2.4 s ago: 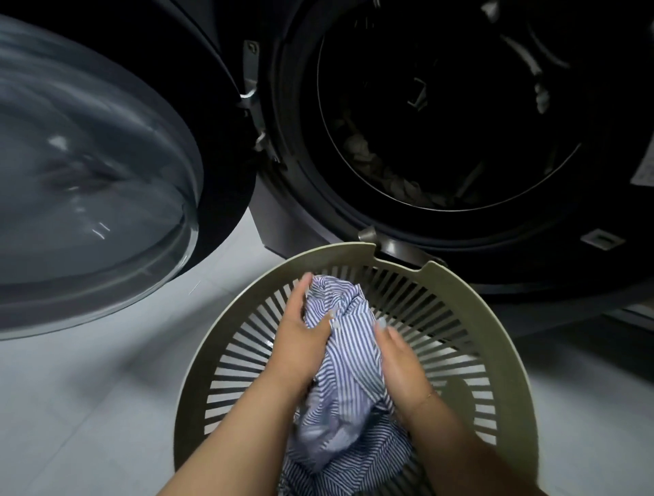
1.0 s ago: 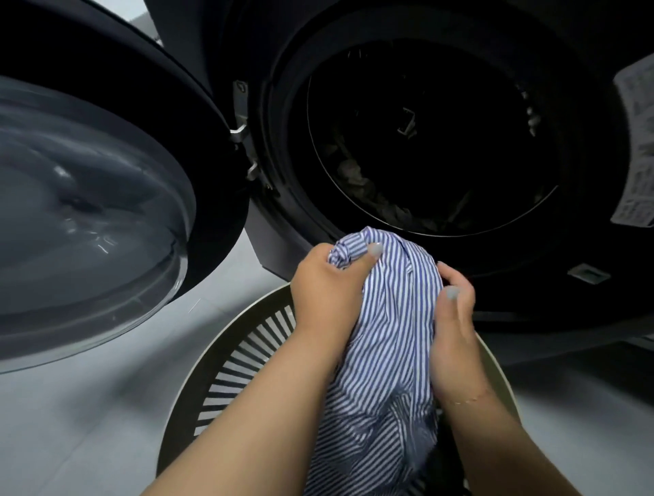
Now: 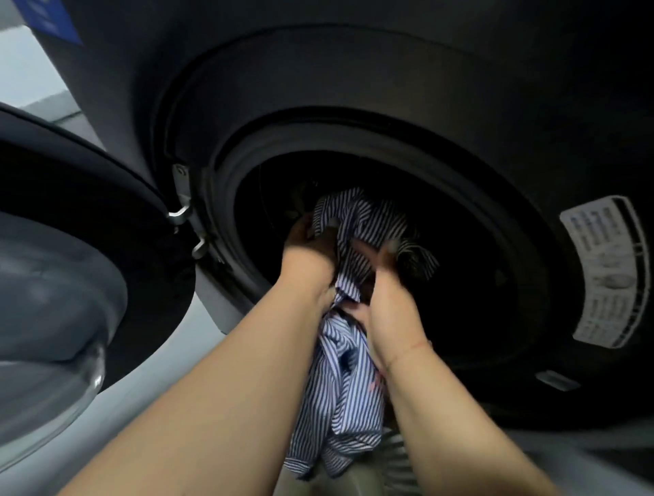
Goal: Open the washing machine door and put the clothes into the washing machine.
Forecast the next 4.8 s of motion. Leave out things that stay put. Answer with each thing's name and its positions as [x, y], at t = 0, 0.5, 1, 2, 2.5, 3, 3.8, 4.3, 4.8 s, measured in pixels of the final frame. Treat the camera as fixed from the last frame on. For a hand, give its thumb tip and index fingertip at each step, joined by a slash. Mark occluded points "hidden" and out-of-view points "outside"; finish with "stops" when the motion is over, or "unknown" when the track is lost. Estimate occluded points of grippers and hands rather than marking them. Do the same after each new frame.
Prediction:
blue and white striped shirt: [345, 327] [341, 318] [346, 306] [326, 210] [308, 198] [311, 216] [344, 235] stops
left hand: [334, 226]/[331, 217] [335, 264]/[347, 289] [302, 222]/[341, 229] [290, 199]/[343, 204] [290, 217]/[332, 242] [271, 243]/[315, 258] [241, 312]/[282, 327] [190, 388]/[233, 420] [194, 407]/[208, 438]
right hand: [369, 239]/[345, 237] [377, 174]/[358, 168] [354, 266]/[339, 277] [354, 208]/[329, 217] [340, 168]/[330, 177] [325, 181]/[332, 198] [342, 283]/[295, 302] [347, 408]/[335, 407] [362, 464]/[356, 472]

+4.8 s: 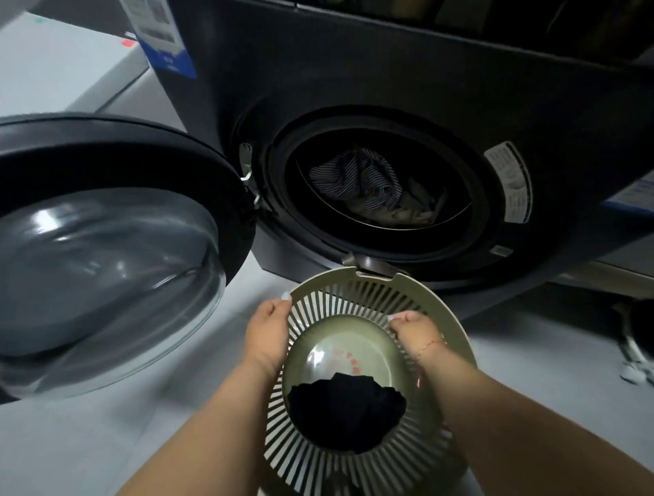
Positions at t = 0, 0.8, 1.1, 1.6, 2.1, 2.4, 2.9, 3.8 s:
black garment: [345, 411] [344, 417] [344, 414] [353, 367] [384, 325] [369, 316] [353, 271] [376, 190]
left hand: [290, 290]/[300, 308] [321, 338]/[331, 345] [323, 340]/[334, 347] [369, 353]/[349, 334] [372, 296]/[373, 287] [367, 277]/[360, 271] [332, 228]/[345, 235] [354, 178]/[360, 173]
right hand: [388, 317]/[385, 322] [341, 382]/[347, 386] [346, 366]/[361, 372] [375, 304]/[361, 341] [412, 279]/[379, 297] [423, 267]/[364, 282] [416, 239]/[359, 253] [409, 174]/[392, 171]

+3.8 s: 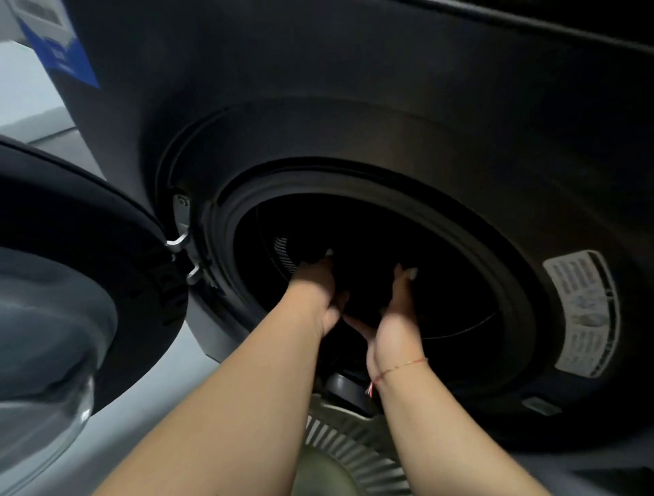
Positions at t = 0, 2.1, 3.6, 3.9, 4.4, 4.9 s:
black garment: [358, 286] [328, 241] hidden hidden hidden hidden
olive green laundry basket: [347, 455] [347, 455] outside outside outside outside
left hand: [331, 261]/[341, 255] [319, 235]/[333, 247] outside outside/[232, 485] outside outside
right hand: [403, 267]/[381, 260] [342, 228]/[340, 236] outside outside outside outside

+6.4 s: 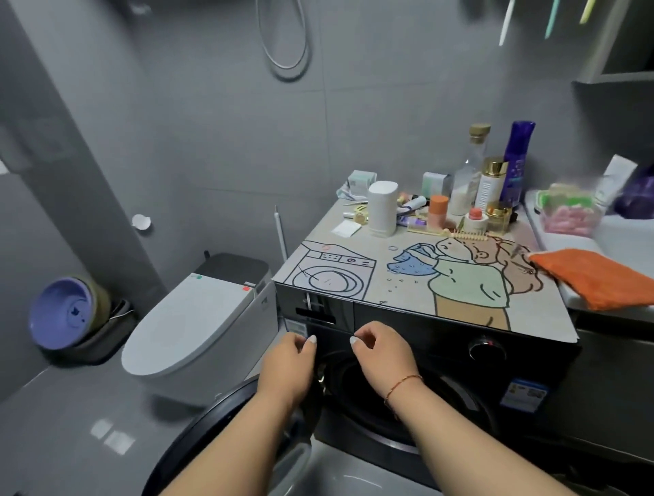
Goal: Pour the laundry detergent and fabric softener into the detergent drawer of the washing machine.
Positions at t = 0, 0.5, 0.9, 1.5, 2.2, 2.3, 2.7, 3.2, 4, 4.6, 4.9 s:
washing machine detergent drawer: [315, 309] [315, 309] [304, 309] [304, 321] [294, 340] [293, 341] [306, 331] stops
purple detergent bottle: [516, 164] [516, 164] [516, 164] [516, 164] [516, 164] [516, 164] [516, 164] [516, 164] [516, 164] [520, 166] [544, 115]
left hand: [311, 333]/[309, 345] [315, 284]/[322, 300] [311, 272]/[326, 293] [295, 316]/[312, 327] [284, 346]/[303, 370] [282, 348]/[300, 381] [307, 315]/[299, 365] [411, 233]/[401, 246] [496, 171]/[487, 179] [492, 163]/[481, 174] [484, 162]/[474, 173]
right hand: [354, 334]/[355, 338] [339, 281]/[340, 278] [328, 289]/[336, 279] [345, 290]/[338, 278] [346, 294]/[334, 280] [347, 295]/[334, 280] [337, 288]/[341, 288] [448, 232]/[443, 245] [524, 138]/[541, 139] [511, 141]/[536, 133] [536, 86]/[558, 79]

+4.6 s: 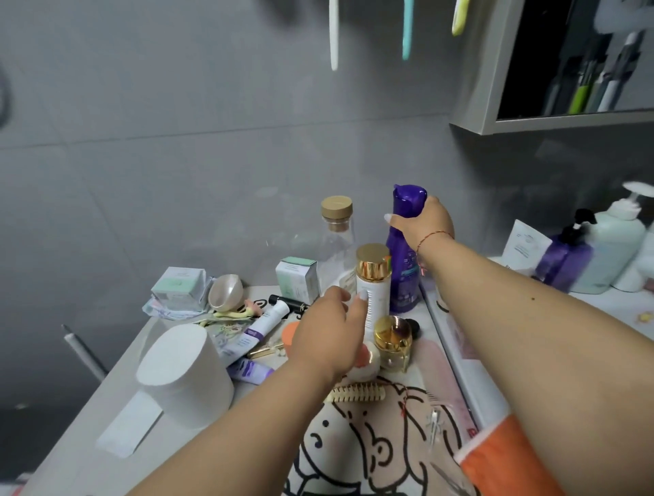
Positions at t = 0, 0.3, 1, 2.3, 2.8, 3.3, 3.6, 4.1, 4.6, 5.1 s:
purple detergent bottle: [406, 248] [426, 196] hidden outside outside outside outside outside outside outside
left hand: [361, 285]/[350, 291] [344, 302]/[335, 308] outside outside outside outside outside outside outside outside
right hand: [386, 217]/[416, 200] [404, 150]/[437, 133] unknown

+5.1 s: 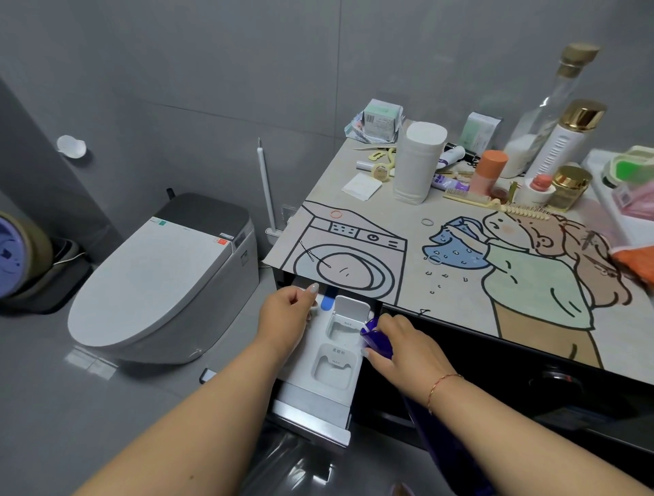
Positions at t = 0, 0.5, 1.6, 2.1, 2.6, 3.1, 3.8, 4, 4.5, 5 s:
purple detergent bottle: [427, 411] [423, 409] [516, 259] [651, 139] [612, 133] [586, 141] [603, 124] stops
clear softener bottle with tan cap: [544, 112] [544, 112] [544, 112] [544, 112] [544, 112] [544, 112] [534, 116] [543, 86] [509, 118] [395, 212]
left hand: [312, 283]/[309, 311] [317, 271]/[341, 298] [483, 158]/[528, 212] outside [647, 61]/outside [604, 78]/[626, 104] [514, 72]/[542, 99] [516, 63]/[528, 84] [542, 89]/[508, 77] [409, 187]/[395, 159]
right hand: [363, 345]/[373, 326] [361, 347]/[367, 310] [569, 142]/[624, 99] outside outside [634, 67]/outside [540, 72]/[556, 74] [555, 33]/[572, 38] [522, 21]/[526, 34] [402, 226]/[407, 185]

